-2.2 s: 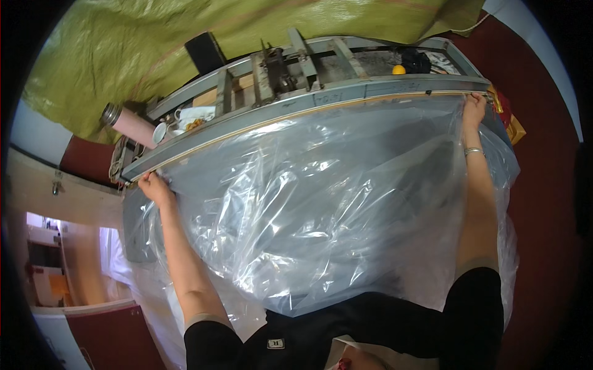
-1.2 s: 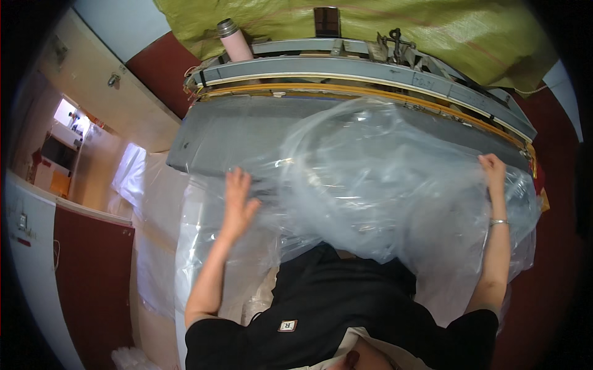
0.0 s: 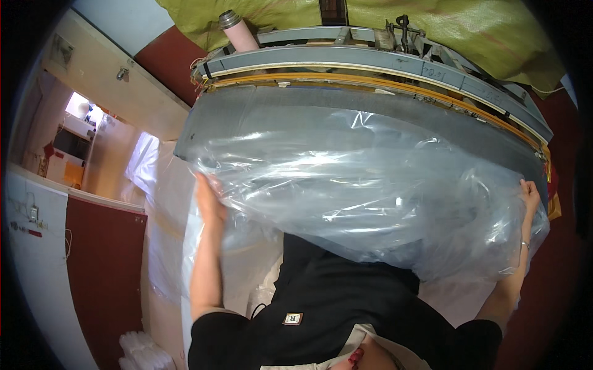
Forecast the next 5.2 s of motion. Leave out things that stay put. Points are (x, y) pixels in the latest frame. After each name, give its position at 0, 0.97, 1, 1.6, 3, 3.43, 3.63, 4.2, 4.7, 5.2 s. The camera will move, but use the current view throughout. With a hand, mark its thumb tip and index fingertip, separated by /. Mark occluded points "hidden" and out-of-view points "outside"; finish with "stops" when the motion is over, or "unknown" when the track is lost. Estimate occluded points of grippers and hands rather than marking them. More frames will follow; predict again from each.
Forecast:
clear plastic sheet: (371, 199) (365, 197) (365, 197) (373, 183) (376, 174) (380, 185) (403, 186) (507, 342) (438, 295) (438, 295)
clear plastic sheet: hidden hidden hidden hidden hidden hidden hidden (234, 212) (234, 212) (229, 226)
left hand: (201, 175)/(211, 175) (248, 131)/(246, 132) (248, 125)/(246, 126) (243, 93)/(246, 96) (219, 101)/(218, 102) (192, 126)/(192, 126) (188, 127)/(190, 127) (189, 127)/(190, 127) (193, 184)/(190, 178) (204, 224)/(206, 223)
right hand: (523, 179)/(524, 186) (529, 187)/(529, 194) (528, 187)/(529, 193) (540, 176)/(537, 174) (500, 222)/(502, 225) (409, 216)/(412, 203) (436, 226)/(440, 224) unknown

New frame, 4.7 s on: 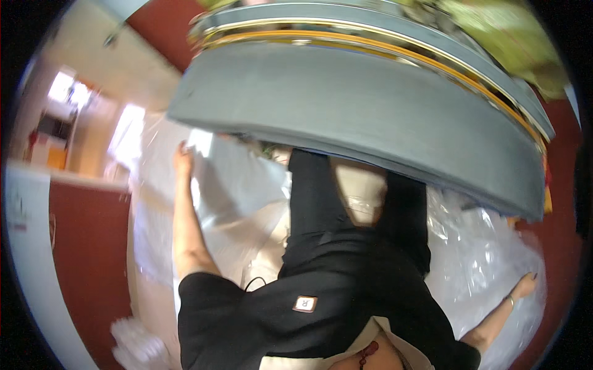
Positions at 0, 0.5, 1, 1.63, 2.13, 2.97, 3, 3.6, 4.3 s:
clear plastic sheet: (227, 185) (223, 199) (249, 206) (283, 214) (378, 219) (376, 164) (376, 163) (308, 172) (380, 144)
left hand: (185, 153)/(182, 146) (198, 196)/(200, 195) (364, 252)/(364, 249) (356, 156)/(367, 150) (326, 213)/(321, 205) (200, 62)/(202, 62) (209, 65)/(207, 63) (215, 77)/(213, 65) (176, 87)/(175, 88)
right hand: (531, 272)/(535, 274) (485, 137)/(485, 128) (310, 185)/(304, 168) (372, 197)/(376, 187) (558, 253)/(560, 250) (529, 225)/(528, 225) (531, 222)/(529, 222) (485, 267)/(482, 267) (517, 167)/(526, 167)

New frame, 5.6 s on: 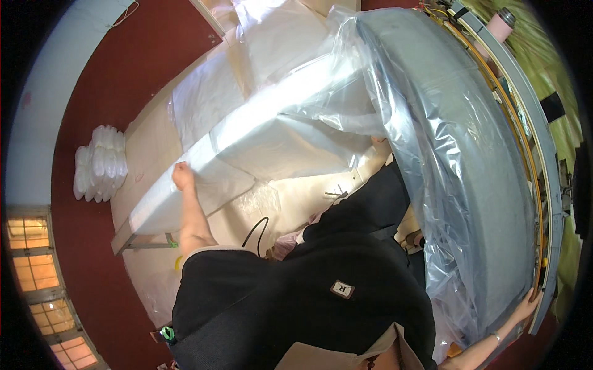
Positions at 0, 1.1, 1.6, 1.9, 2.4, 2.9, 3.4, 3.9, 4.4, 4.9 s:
clear plastic sheet: (417, 148) (528, 267) (513, 280) (488, 289) (480, 290) (481, 276) (456, 202) (451, 202) (494, 227) (493, 221)
right hand: (535, 288)/(544, 289) (510, 309)/(514, 313) (497, 354)/(499, 348) outside/(481, 369) (496, 349)/(492, 356) (505, 333)/(502, 338) (504, 338)/(502, 342) (488, 369)/outside (504, 354)/(503, 352) (522, 322)/(517, 325)

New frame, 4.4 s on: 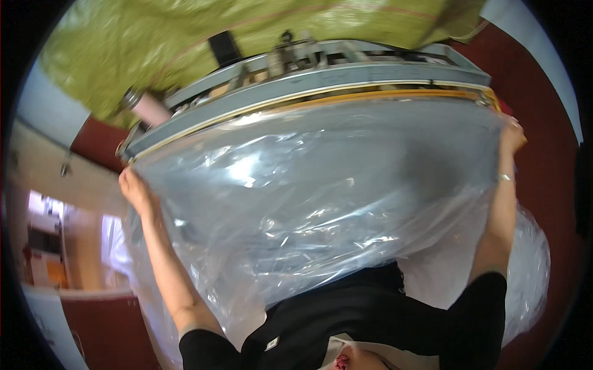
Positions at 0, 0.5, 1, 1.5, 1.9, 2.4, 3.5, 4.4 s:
clear plastic sheet: (310, 199) (320, 178) (302, 185) (260, 221) (291, 226) (311, 232) (281, 240) (311, 211)
left hand: (134, 170)/(139, 175) (152, 157)/(154, 162) (149, 164)/(151, 166) (126, 194)/(122, 193) (200, 194)/(197, 194) (231, 275)/(229, 263) (198, 212)/(193, 197) (165, 176)/(164, 180)
right hand: (504, 118)/(502, 118) (471, 95)/(474, 101) (481, 97)/(480, 97) (256, 124)/(257, 110) (343, 141)/(349, 138) (499, 138)/(503, 143) (500, 140)/(502, 142) (500, 120)/(500, 121)

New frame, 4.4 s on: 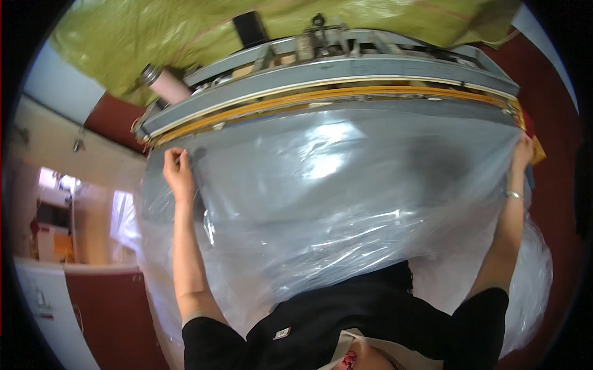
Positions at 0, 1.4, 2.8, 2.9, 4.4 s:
clear plastic sheet: (334, 199) (347, 183) (292, 221) (292, 222) (324, 209)
left hand: (186, 149)/(184, 153) (183, 133)/(184, 139) (169, 188)/(154, 181) (174, 192)/(158, 183) (178, 150)/(180, 150)
right hand: (526, 136)/(526, 136) (501, 111)/(502, 114) (376, 136)/(382, 136) (394, 136)/(400, 137) (529, 138)/(526, 135)

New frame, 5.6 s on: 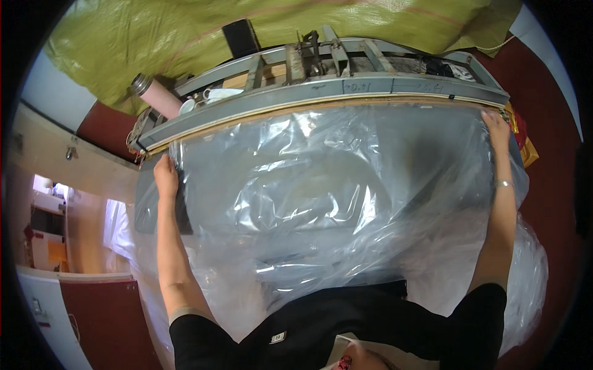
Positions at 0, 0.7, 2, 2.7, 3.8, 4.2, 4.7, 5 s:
clear plastic sheet: (324, 203) (332, 255) (289, 248) (309, 227) (341, 201) (340, 187) (336, 186) (318, 197)
left hand: (171, 158)/(170, 162) (293, 174)/(287, 174) (113, 243)/(112, 244) (203, 191)/(202, 175) (174, 144)/(175, 148) (175, 140)/(176, 146) (176, 142)/(174, 143) (173, 150)/(171, 151)
right hand: (485, 113)/(487, 114) (373, 158)/(365, 131) (502, 139)/(500, 140) (521, 162)/(523, 162) (526, 131)/(526, 130) (484, 105)/(485, 108) (494, 112)/(496, 113) (473, 87)/(477, 84)

